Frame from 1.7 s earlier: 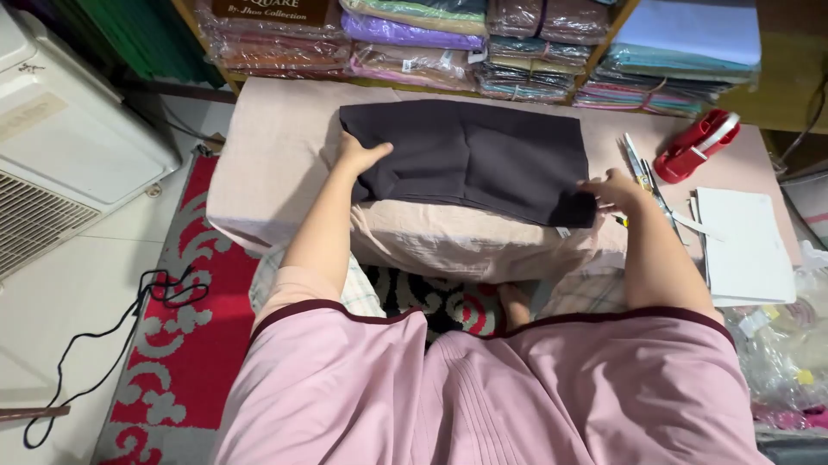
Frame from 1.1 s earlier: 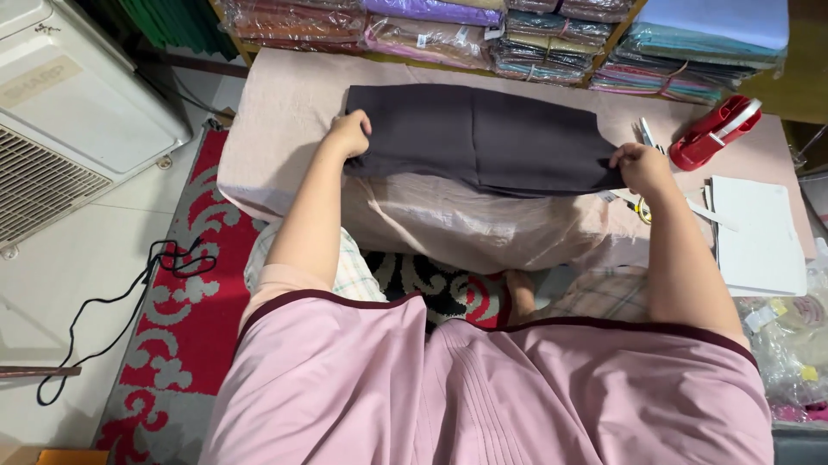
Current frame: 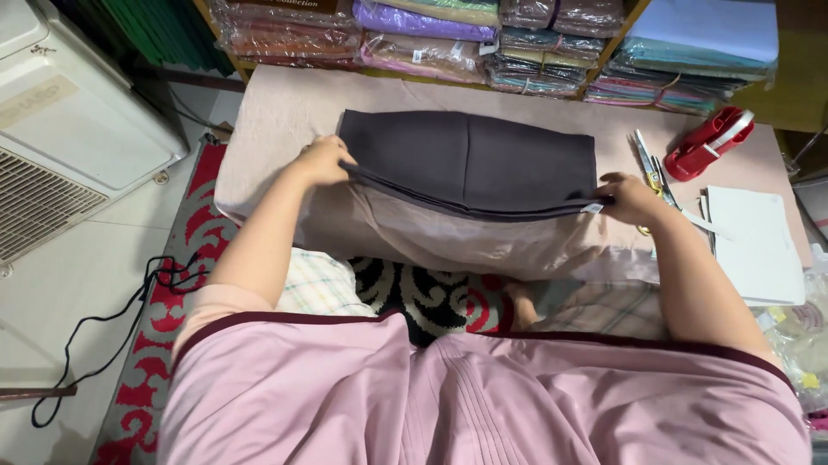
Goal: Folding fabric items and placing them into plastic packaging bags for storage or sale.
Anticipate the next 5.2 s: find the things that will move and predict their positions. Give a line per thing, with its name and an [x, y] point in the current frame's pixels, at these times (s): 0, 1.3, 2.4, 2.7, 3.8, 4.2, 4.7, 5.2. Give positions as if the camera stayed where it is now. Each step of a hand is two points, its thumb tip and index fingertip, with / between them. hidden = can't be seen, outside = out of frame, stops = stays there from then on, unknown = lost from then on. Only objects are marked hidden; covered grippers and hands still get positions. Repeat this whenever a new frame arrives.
dark grey folded fabric: [467, 165] [463, 152] [460, 152] [451, 155] [466, 153] [503, 165] [445, 166] [451, 168]
left hand: [345, 176]/[355, 167] [344, 126]/[336, 129] [451, 168]/[447, 135] [386, 145]/[370, 119] [347, 144]/[328, 121] [379, 155]/[361, 117] [402, 114]/[412, 143] [413, 167]/[402, 151]
right hand: [598, 210]/[588, 195] [582, 151]/[593, 159] [471, 165]/[476, 133] [529, 161]/[541, 139] [595, 146]/[600, 157] [638, 141]/[646, 148] [449, 132]/[456, 131] [473, 172]/[484, 168]

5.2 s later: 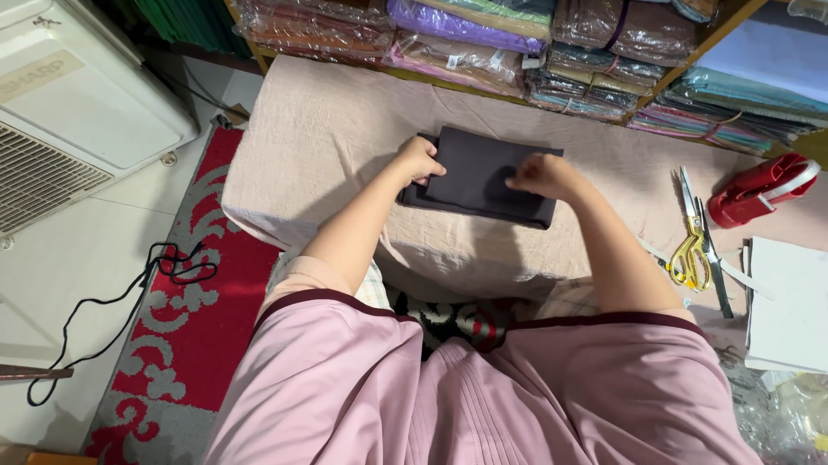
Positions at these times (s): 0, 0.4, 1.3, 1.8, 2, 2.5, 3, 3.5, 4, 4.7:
dark grey folded fabric: [484, 177] [485, 174] [491, 173] [530, 193] [529, 192] [534, 183] [536, 178] [529, 198] [526, 206] [527, 184]
left hand: [443, 173]/[433, 153] [432, 177]/[423, 155] [455, 160]/[452, 147] [504, 215]/[479, 176] [474, 203]/[506, 192] [482, 197]/[507, 197] [528, 185]/[527, 189] [509, 220]/[519, 201] [480, 239]/[508, 232] [508, 188]/[497, 184]
right hand: [509, 185]/[520, 181] [530, 206]/[556, 212] [558, 182]/[566, 170] [577, 160]/[588, 132] [567, 180]/[569, 151] [550, 228]/[576, 168] [534, 229]/[556, 180] [560, 224]/[557, 194] [539, 277]/[533, 239] [561, 194]/[553, 206]

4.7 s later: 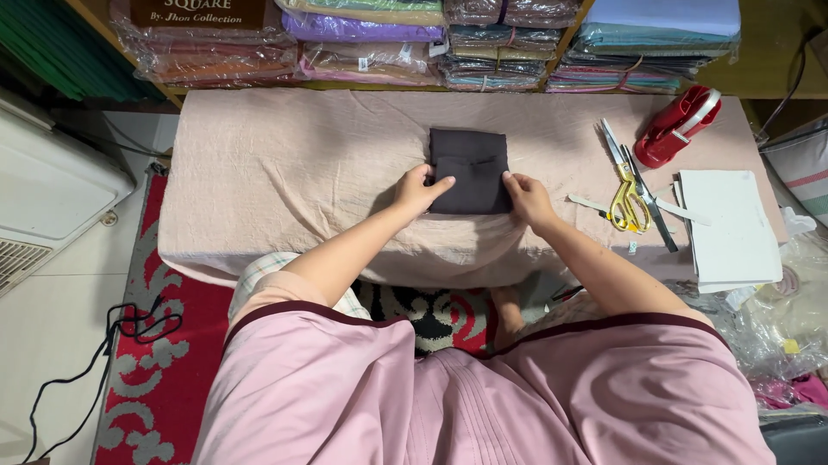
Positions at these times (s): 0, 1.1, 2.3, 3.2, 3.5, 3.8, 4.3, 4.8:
dark grey folded fabric: [468, 172] [468, 171] [466, 169] [469, 168] [470, 163] [473, 155] [472, 153] [471, 160]
left hand: [450, 179]/[441, 178] [438, 188]/[426, 167] [444, 181]/[438, 165] [453, 195]/[455, 171] [452, 193]/[454, 165] [457, 154]/[447, 142] [459, 139]/[442, 139] [469, 164]/[454, 143]
right hand: [502, 175]/[499, 187] [500, 189]/[511, 187] [494, 179]/[495, 175] [499, 204]/[496, 176] [496, 188]/[499, 161] [500, 155]/[505, 148] [500, 143]/[507, 141] [491, 149]/[490, 131]

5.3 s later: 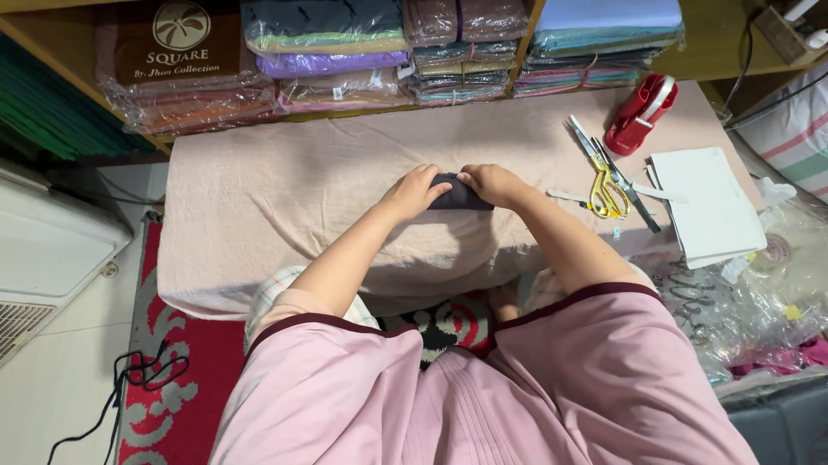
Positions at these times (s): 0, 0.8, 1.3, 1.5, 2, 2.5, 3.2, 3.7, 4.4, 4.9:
left hand: [448, 184]/[440, 176] [443, 204]/[449, 180] [435, 198]/[445, 182] [436, 217]/[445, 185] [456, 193]/[442, 178] [523, 265]/[546, 212] [446, 191]/[442, 183] [452, 200]/[445, 170] [448, 197]/[447, 181] [447, 199]/[447, 186]
right hand: [460, 175]/[463, 180] [465, 187]/[467, 183] [473, 214]/[461, 188] [472, 213]/[466, 186] [460, 193]/[461, 186] [461, 196]/[459, 182] [459, 197]/[459, 179] [470, 206]/[464, 186] [488, 181]/[489, 147] [641, 141]/[667, 147]

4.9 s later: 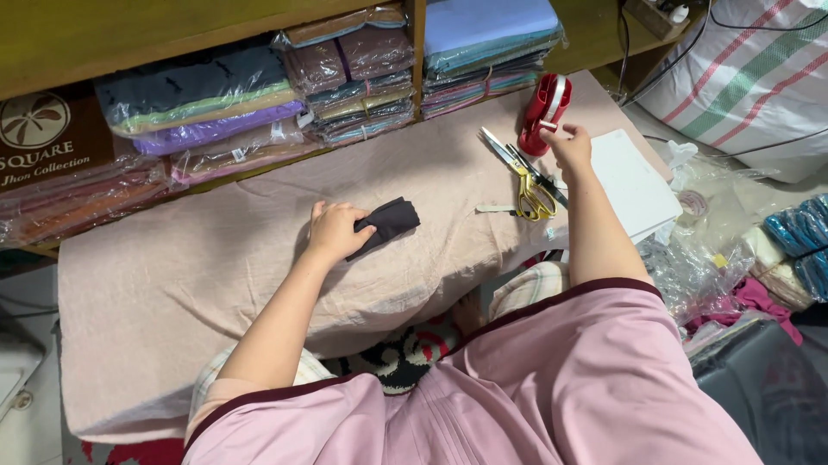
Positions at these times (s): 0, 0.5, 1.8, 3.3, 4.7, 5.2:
right hand: [541, 126]/[566, 125] [555, 121]/[559, 123] [578, 113]/[573, 121] [598, 162]/[601, 129] [605, 219]/[628, 163] [618, 206]/[651, 175]

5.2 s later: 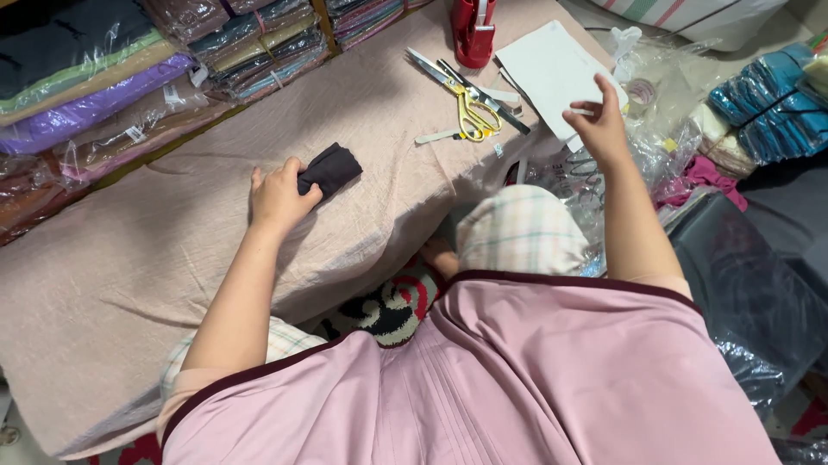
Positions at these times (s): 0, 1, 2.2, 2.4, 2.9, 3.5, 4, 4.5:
dark grey folded fabric: [325, 174] [335, 176] [327, 180] [328, 181] [321, 189] [277, 192] [206, 186] [225, 165]
white paper strip: [526, 191] [536, 176] [552, 213] [541, 165] [455, 58] [321, 120] [258, 195] [250, 213]
white paper strip: [503, 208] [503, 208] [534, 205] [515, 157] [450, 121] [448, 92] stops
left hand: [313, 189]/[300, 174] [323, 193]/[313, 175] [315, 195]/[304, 179] [316, 197]/[304, 179] [312, 208]/[301, 186] [273, 209]/[256, 195] [203, 195]/[183, 193] [221, 169]/[216, 174]
right hand: [568, 117]/[597, 76] [514, 208]/[524, 198] [514, 239]/[544, 238] [505, 193]/[536, 188] [449, 103]/[462, 70] [342, 125]/[341, 111] [288, 191]/[279, 182] [286, 204]/[272, 200]

